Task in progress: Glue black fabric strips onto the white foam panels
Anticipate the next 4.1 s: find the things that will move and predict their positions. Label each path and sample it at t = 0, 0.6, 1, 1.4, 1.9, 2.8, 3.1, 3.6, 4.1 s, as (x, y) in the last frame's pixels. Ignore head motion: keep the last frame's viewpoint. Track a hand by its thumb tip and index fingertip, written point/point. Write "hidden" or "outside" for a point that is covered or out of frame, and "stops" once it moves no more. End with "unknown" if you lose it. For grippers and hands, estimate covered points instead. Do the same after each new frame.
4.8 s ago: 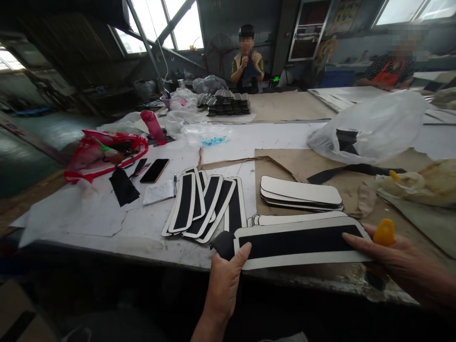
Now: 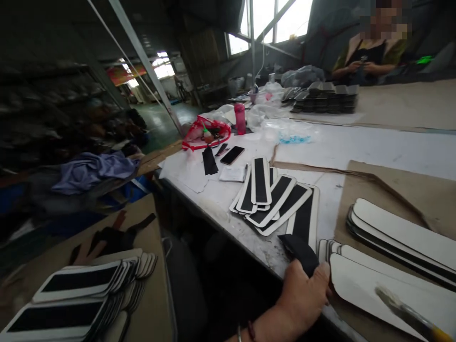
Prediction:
yellow-handled glue brush: hidden hidden hidden outside (376, 270) outside outside outside outside
bunch of black fabric strips: (300, 252) (319, 279) (336, 303) (297, 255) (307, 247) (308, 244) (308, 244) (303, 245) (302, 244)
white foam panel: (395, 299) (418, 308) (436, 314) (436, 314) (436, 300) (420, 301) (420, 298) (420, 303) (405, 300)
black fabric strip: hidden hidden hidden outside (414, 318) (392, 302) (387, 297) (394, 298) (403, 299)

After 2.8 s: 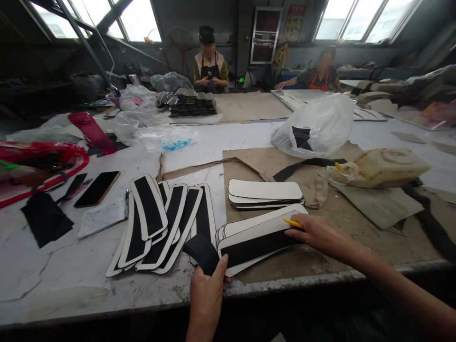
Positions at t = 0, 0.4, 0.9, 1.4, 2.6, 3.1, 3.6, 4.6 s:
yellow-handled glue brush: (294, 224) (287, 220) (295, 215) (304, 209) (334, 239) (333, 248) (306, 217) hidden
bunch of black fabric strips: (202, 253) (202, 252) (201, 255) (197, 257) (187, 271) (181, 278) (121, 282) (143, 287)
white foam panel: (261, 243) (261, 241) (263, 243) (261, 242) (264, 255) (265, 259) (199, 214) (241, 235)
black fabric strip: (261, 246) (259, 244) (260, 243) (261, 241) (264, 251) (265, 256) (205, 212) (246, 230)
left hand: (229, 251)/(223, 258) (228, 250)/(222, 257) (224, 255)/(221, 255) (226, 255)/(219, 260) (216, 267)/(208, 265) (206, 270)/(197, 254) (150, 260)/(148, 254) (172, 284)/(178, 280)

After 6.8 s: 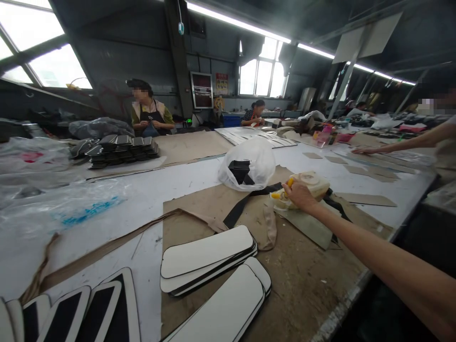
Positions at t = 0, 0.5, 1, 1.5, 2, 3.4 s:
yellow-handled glue brush: (289, 184) (283, 195) (281, 263) outside (265, 314) (258, 341)
white foam panel: (217, 312) (217, 312) outside outside outside outside
right hand: (283, 184)/(285, 185) (280, 199)/(280, 199) (290, 250)/(281, 254) outside (261, 318)/(262, 304) outside/(251, 332)

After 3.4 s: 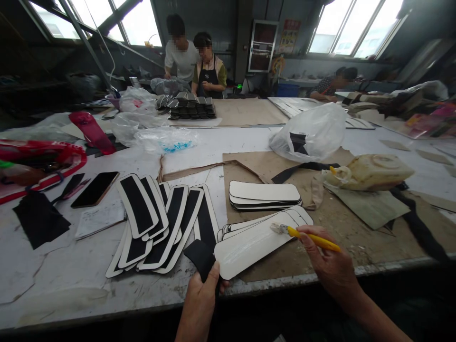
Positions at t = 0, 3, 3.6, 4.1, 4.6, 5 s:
yellow-handled glue brush: (305, 237) (306, 238) (242, 236) (243, 235) (244, 233) (247, 230)
bunch of black fabric strips: (200, 257) (199, 263) (201, 252) (197, 253) (194, 254) (201, 248)
white foam panel: (258, 244) (267, 238) (262, 235) (257, 243) (251, 251) (262, 237)
black fabric strip: hidden (303, 253) (257, 248) (254, 248) (252, 248) (260, 244)
left hand: (220, 259)/(224, 268) (219, 258)/(216, 261) (224, 248)/(223, 251) unknown
right hand: (304, 237)/(299, 232) (289, 242)/(298, 250) (241, 239)/(248, 243) unknown

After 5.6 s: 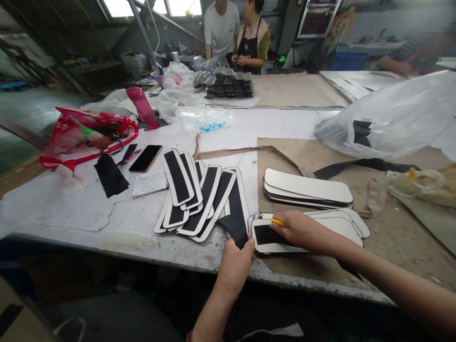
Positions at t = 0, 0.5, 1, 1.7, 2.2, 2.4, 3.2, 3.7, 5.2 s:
yellow-handled glue brush: (279, 222) (276, 223) (320, 229) (340, 223) (345, 222) (369, 228) (416, 285) (406, 287) (378, 249)
bunch of black fabric strips: (234, 228) (235, 223) (237, 224) (237, 221) (238, 222) (237, 222) (229, 234) (225, 239) (211, 234)
white foam panel: (305, 235) (308, 234) (311, 239) (306, 232) (307, 233) (309, 233) (315, 249) (312, 256) (291, 238)
black fabric strip: (296, 238) (294, 239) (309, 244) (293, 236) (293, 237) (299, 235) (313, 249) (309, 254) (289, 237)
left hand: (254, 237)/(255, 241) (258, 232)/(255, 238) (256, 230)/(252, 232) (262, 229)/(252, 235) (263, 228)/(252, 234) (262, 229)/(251, 236) (254, 241)/(245, 240) (246, 245)/(232, 225) (236, 235)/(228, 242)
right hand: (270, 225)/(277, 233) (271, 226)/(275, 232) (314, 234)/(318, 237) (332, 224)/(338, 226) (337, 224)/(343, 223) (357, 225)/(363, 231) (372, 240)/(384, 258) (381, 245)/(382, 259) (344, 228)/(342, 237)

